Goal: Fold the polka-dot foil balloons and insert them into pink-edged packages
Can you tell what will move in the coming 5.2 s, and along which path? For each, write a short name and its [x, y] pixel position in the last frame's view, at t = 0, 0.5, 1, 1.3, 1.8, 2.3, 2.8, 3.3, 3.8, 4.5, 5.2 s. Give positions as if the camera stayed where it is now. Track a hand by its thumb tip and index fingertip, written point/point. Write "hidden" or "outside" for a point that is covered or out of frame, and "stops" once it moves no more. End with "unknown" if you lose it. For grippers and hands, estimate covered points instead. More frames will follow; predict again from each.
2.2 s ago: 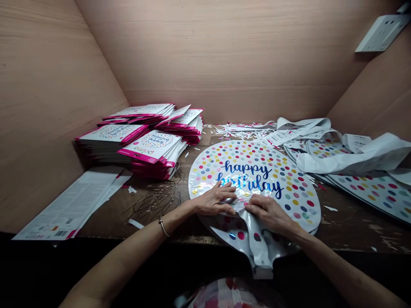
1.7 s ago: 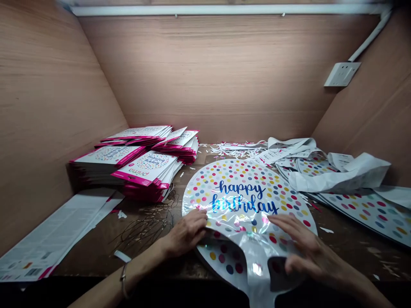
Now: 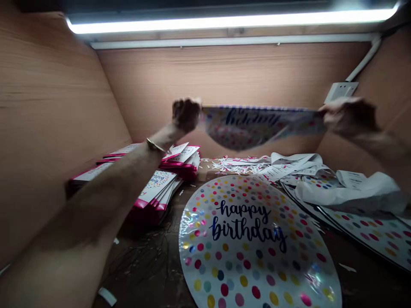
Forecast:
polka-dot foil birthday balloon: [260, 125] [258, 224] [267, 246] [241, 231] [235, 238] [230, 222] [237, 237] [241, 259] [231, 247] [213, 235] [227, 210]
right hand: [319, 115]/[314, 117] [344, 289]/[321, 275] unknown

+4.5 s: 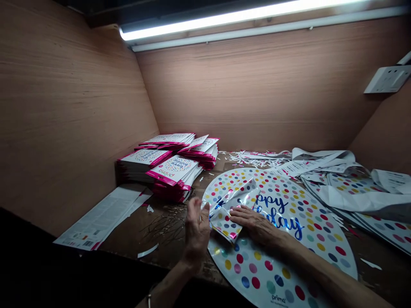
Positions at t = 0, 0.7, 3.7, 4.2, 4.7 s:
polka-dot foil birthday balloon: [231, 211] [243, 196] hidden hidden [291, 225]
pink-edged balloon package: [100, 216] [100, 216] [249, 230] [242, 228] [245, 227]
left hand: [211, 205]/[209, 200] [233, 183]/[230, 183] [289, 272]/[273, 244] [292, 265]/[273, 242] [292, 265]/[274, 245]
right hand: [244, 225]/[228, 221] [251, 194]/[251, 190] unknown

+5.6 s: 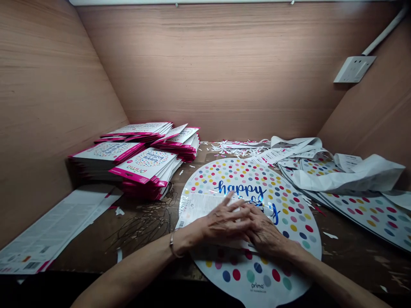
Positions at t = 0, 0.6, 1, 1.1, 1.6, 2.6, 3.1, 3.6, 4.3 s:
pink-edged balloon package: [218, 218] [210, 234] [209, 229] [214, 231] [225, 220] [218, 220] [217, 221] [222, 226] [208, 237]
left hand: [247, 237]/[246, 225] [201, 230]/[206, 207] [202, 227]/[205, 206] [205, 229]/[207, 207] [223, 223]/[228, 210] [243, 254]/[238, 238] [242, 251]/[237, 237] [237, 254]/[233, 243] [202, 287]/[210, 274]

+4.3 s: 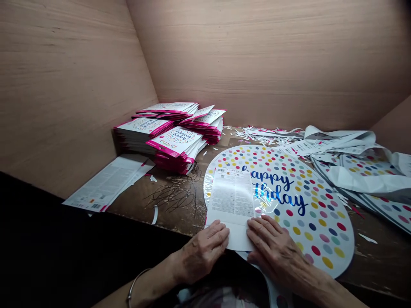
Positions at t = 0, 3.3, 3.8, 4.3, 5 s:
pink-edged balloon package: [231, 210] [229, 216] [209, 146] [199, 111] [198, 110]
left hand: [225, 247]/[232, 239] [219, 175]/[215, 173] unknown
right hand: [251, 248]/[245, 232] [270, 207]/[265, 211] unknown

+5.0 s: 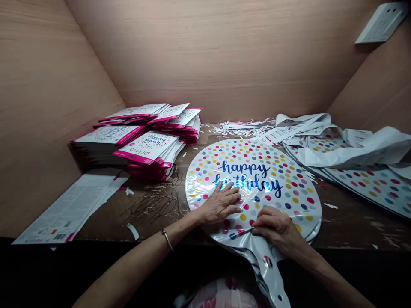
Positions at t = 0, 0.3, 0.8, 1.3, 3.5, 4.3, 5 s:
polka-dot foil birthday balloon: [253, 190] [251, 184] [255, 176] [251, 181] [254, 207] [227, 200] [310, 107]
left hand: [241, 210]/[244, 197] [229, 210]/[231, 197] [219, 168]/[219, 175] [201, 204]/[209, 201] [269, 252]/[268, 229] [242, 223]/[247, 237] [217, 150]/[218, 153]
right hand: [253, 228]/[255, 232] [249, 189]/[253, 195] [268, 178]/[258, 166] [309, 205]/[291, 198] [278, 179]/[266, 176] [204, 174]/[207, 174] unknown

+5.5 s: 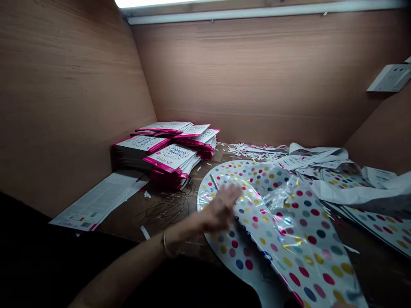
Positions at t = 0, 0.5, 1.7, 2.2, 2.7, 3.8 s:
polka-dot foil birthday balloon: [295, 235] [270, 213] [255, 192] [238, 207] [240, 217] [238, 240]
left hand: [232, 215]/[240, 192] [241, 233]/[242, 236] [231, 205]/[230, 198] [207, 195]/[215, 194] [232, 226]/[232, 203] [218, 282]/[229, 274]

